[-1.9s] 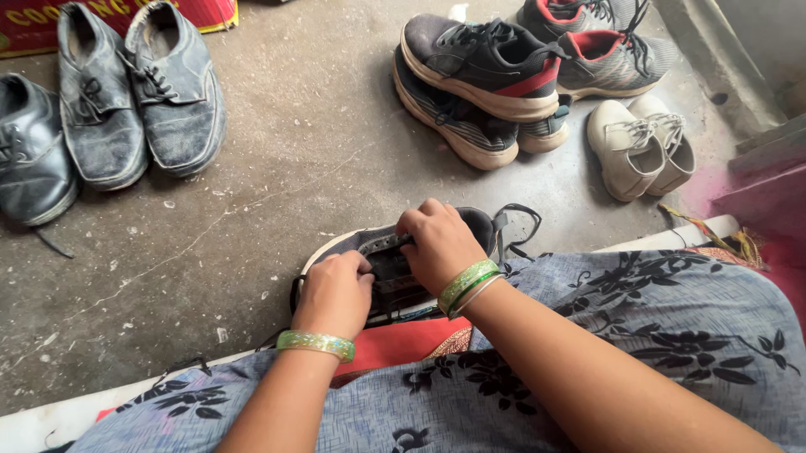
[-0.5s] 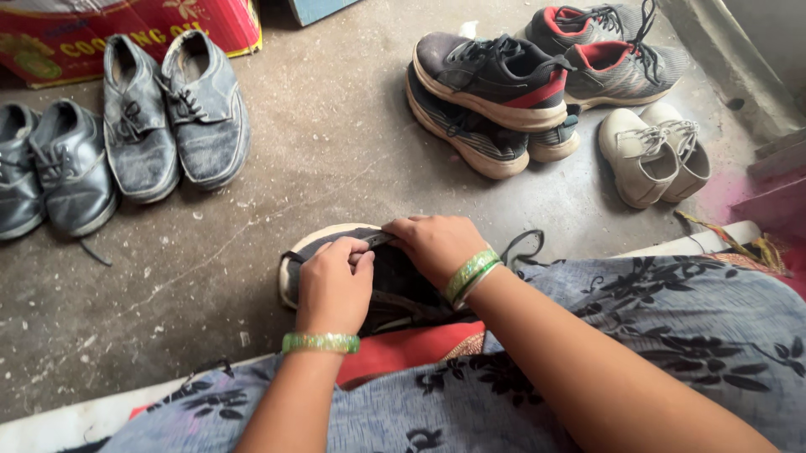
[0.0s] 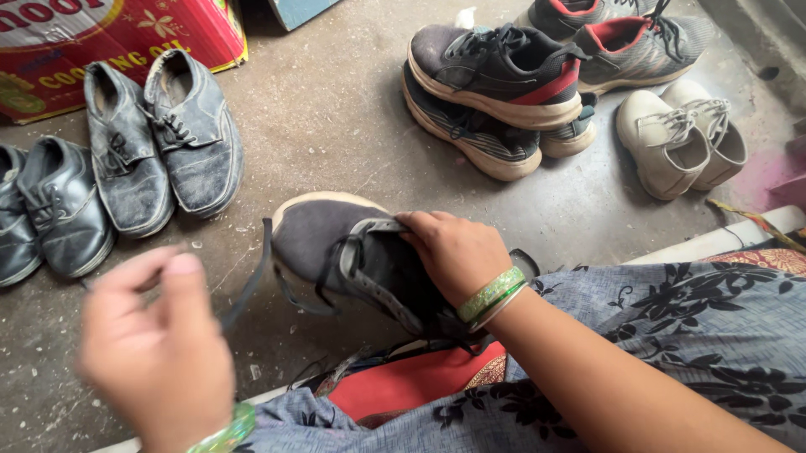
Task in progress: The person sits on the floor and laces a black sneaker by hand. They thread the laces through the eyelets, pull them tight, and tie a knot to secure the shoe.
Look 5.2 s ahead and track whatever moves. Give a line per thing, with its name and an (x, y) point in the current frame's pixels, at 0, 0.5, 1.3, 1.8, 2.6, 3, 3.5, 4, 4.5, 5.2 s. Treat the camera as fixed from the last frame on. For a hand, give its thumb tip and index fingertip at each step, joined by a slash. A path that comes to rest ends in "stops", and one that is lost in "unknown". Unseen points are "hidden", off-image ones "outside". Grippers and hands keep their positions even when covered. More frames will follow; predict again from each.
black sneaker with white sole: (375, 267) (413, 250) (396, 252) (387, 271) (390, 279) (380, 272) (383, 275) (384, 271) (377, 269) (377, 263)
black shoelace: (258, 277) (282, 329) (372, 268) (339, 257) (428, 344) (382, 291) (385, 299) (378, 294) (378, 235) (382, 231)
left hand: (183, 267)/(171, 260) (206, 261)/(162, 240) (368, 288)/(356, 277) (329, 229)/(315, 219) (401, 249)/(382, 246) (365, 246)/(355, 220) (358, 269)/(357, 264) (355, 272)/(349, 252) (360, 234)/(356, 234) (378, 239)/(363, 243)
right hand: (405, 236)/(402, 219) (433, 218)/(427, 202) (432, 219)/(414, 205) (413, 244)/(397, 232) (403, 249)/(397, 232) (402, 232)/(395, 219) (396, 239)/(395, 229) (397, 236)/(396, 226) (396, 230)/(395, 220) (395, 232)/(395, 227)

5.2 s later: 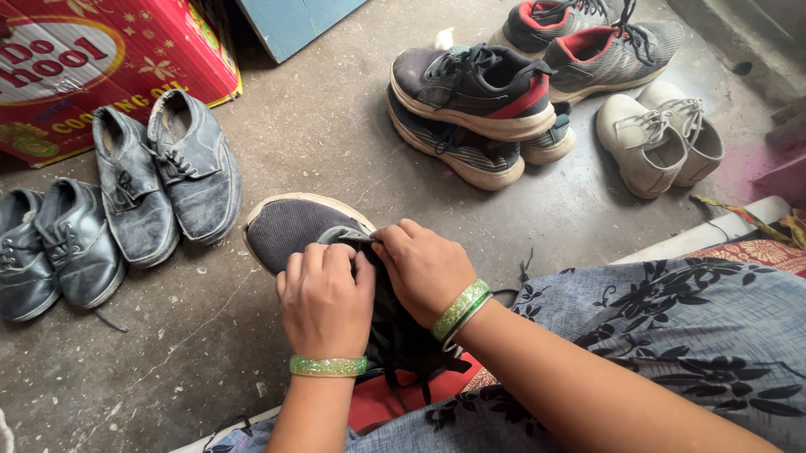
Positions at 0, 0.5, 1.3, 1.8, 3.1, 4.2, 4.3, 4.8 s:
black sneaker with white sole: (363, 279) (362, 280) (358, 276) (354, 288) (395, 314) (388, 333) (385, 331) (379, 315)
black shoelace: (365, 248) (359, 252) (356, 247) (347, 245) (188, 347) (248, 280) (250, 273) (276, 252)
left hand: (362, 256)/(348, 260) (359, 257)/(342, 264) (351, 250)/(340, 248) (340, 252)/(329, 242) outside (116, 251)/(123, 272) (140, 249)/(145, 268) (244, 250)/(215, 236)
right hand: (377, 249)/(378, 244) (373, 260)/(369, 240) (371, 259)/(365, 241) (368, 266)/(363, 247) (411, 281)/(386, 282) (406, 294)/(380, 298) (402, 291)/(375, 290) (393, 350)/(391, 316)

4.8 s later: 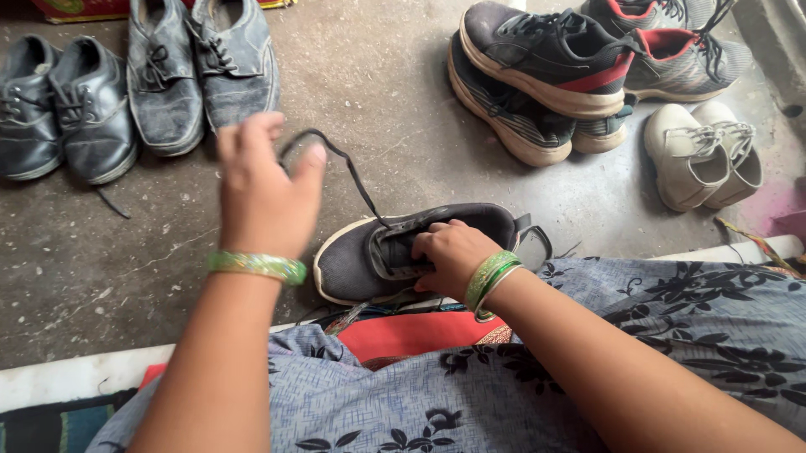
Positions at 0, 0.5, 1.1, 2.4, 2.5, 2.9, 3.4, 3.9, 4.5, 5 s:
black sneaker with white sole: (409, 254) (407, 242) (410, 232) (419, 221) (420, 219) (421, 221) (417, 223) (429, 231) (432, 246) (432, 249)
black shoelace: (343, 157) (379, 173) (386, 168) (396, 161) (395, 161) (394, 162) (392, 161) (407, 178) (461, 193) (484, 208)
left hand: (312, 147)/(285, 124) (385, 224)/(390, 204) (396, 239)/(385, 233) (401, 237)/(402, 229) (403, 239)/(400, 226) (405, 238)/(409, 216) (401, 243)/(396, 227) (420, 238)/(418, 237) (405, 290)/(411, 257) (397, 292)/(402, 266)
right hand: (417, 291)/(420, 258) (414, 262)/(415, 253) (417, 236)/(418, 230) (420, 236)/(420, 236) (420, 234)/(421, 233) (421, 237)/(418, 233) (416, 235)/(415, 238) (424, 234)/(433, 245) (483, 154)/(493, 157) (571, 91)/(560, 102)

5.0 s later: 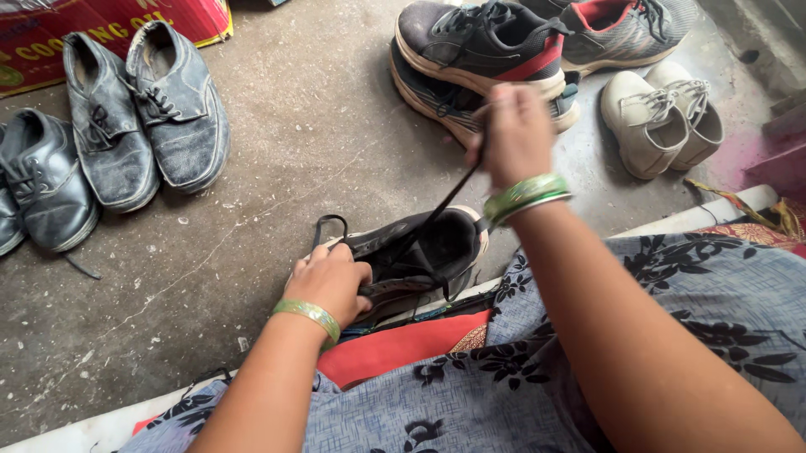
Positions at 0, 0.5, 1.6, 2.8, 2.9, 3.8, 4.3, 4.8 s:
black sneaker with white sole: (393, 260) (385, 259) (384, 258) (392, 248) (393, 248) (385, 240) (400, 228) (402, 247)
black shoelace: (435, 214) (353, 238) (351, 223) (427, 196) (422, 200) (360, 234) (364, 230) (396, 226)
left hand: (363, 309)/(366, 282) (357, 301)/(365, 277) (388, 296)/(307, 222) (382, 299)/(320, 224) (382, 299)/(321, 223) (410, 276)/(341, 205) (401, 240)/(351, 205) (413, 254)/(366, 204)
right hand: (499, 86)/(491, 98) (391, 270)/(377, 266) (375, 273)/(391, 268) (496, 82)/(511, 105) (443, 118)/(472, 136) (367, 245)/(395, 251) (359, 206)/(384, 238) (389, 168)/(401, 205)

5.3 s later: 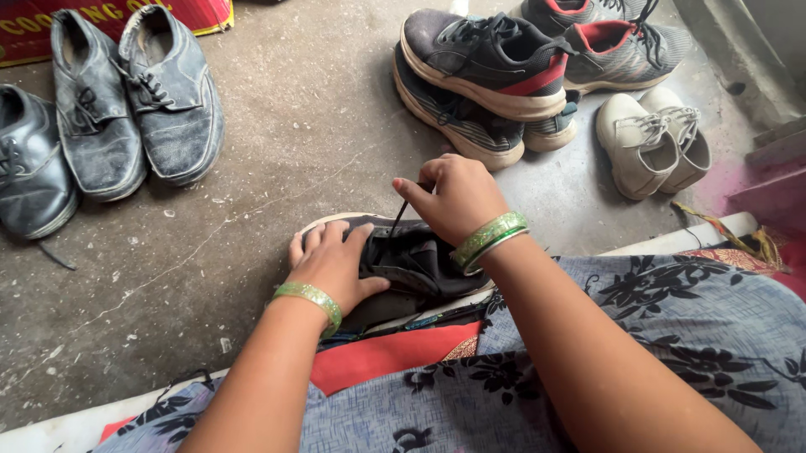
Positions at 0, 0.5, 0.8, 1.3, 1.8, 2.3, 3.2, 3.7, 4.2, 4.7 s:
black sneaker with white sole: (395, 262) (378, 260) (378, 260) (378, 260) (378, 260) (375, 262) (384, 264) (370, 259) (366, 255) (360, 235)
black shoelace: (399, 216) (366, 186) (378, 208) (431, 236) (368, 231) (297, 200) (379, 235) (370, 214) (364, 211) (371, 205)
left hand: (387, 284)/(365, 225) (363, 208)/(358, 151) (368, 224)/(387, 180) (376, 239)/(386, 221) (376, 199)/(360, 182) (181, 137)/(168, 131) (372, 239)/(369, 234) (366, 225)/(352, 219) (363, 220)/(347, 213) (367, 209)/(355, 194)
right hand: (396, 178)/(423, 190) (400, 159)/(381, 140) (413, 160)/(395, 149) (425, 141)/(404, 133) (363, 198)/(334, 142) (375, 272)/(378, 229) (393, 229)/(395, 223) (381, 211)/(388, 213) (378, 210)/(386, 213) (383, 213)/(379, 205)

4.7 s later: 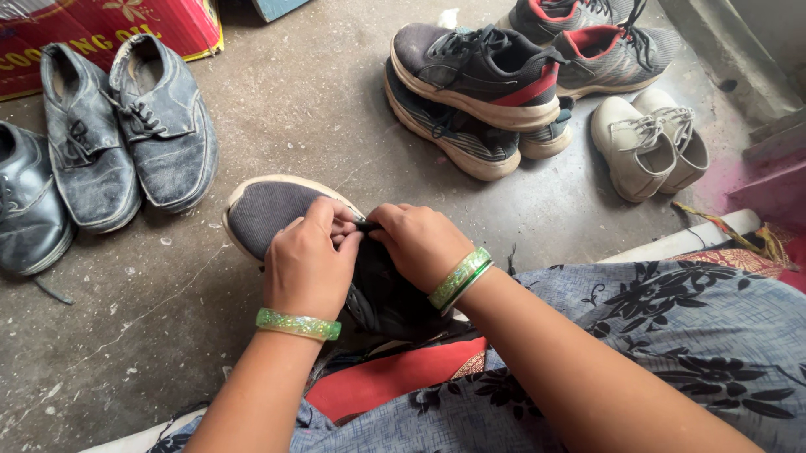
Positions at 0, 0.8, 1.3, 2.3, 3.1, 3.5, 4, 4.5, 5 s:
black sneaker with white sole: (353, 258) (358, 263) (352, 275) (358, 267) (368, 286) (345, 298) (335, 280) (338, 269) (332, 261)
black shoelace: (363, 226) (354, 235) (358, 250) (332, 285) (293, 210) (257, 229) (298, 251) (294, 248) (299, 229)
left hand: (359, 231)/(346, 216) (355, 243)/(348, 226) (349, 234)/(345, 235) (231, 183)/(204, 195) (213, 139)/(236, 172) (150, 155)/(180, 192) (280, 225)/(259, 238) (321, 317)/(321, 303) (329, 284)/(323, 279)
right hand: (376, 233)/(372, 224) (377, 245)/(366, 233) (367, 264)/(361, 238) (399, 254)/(358, 221) (389, 260)/(362, 252) (374, 254)/(352, 240) (355, 313)/(345, 282) (352, 298)/(353, 280) (347, 280)/(351, 264)

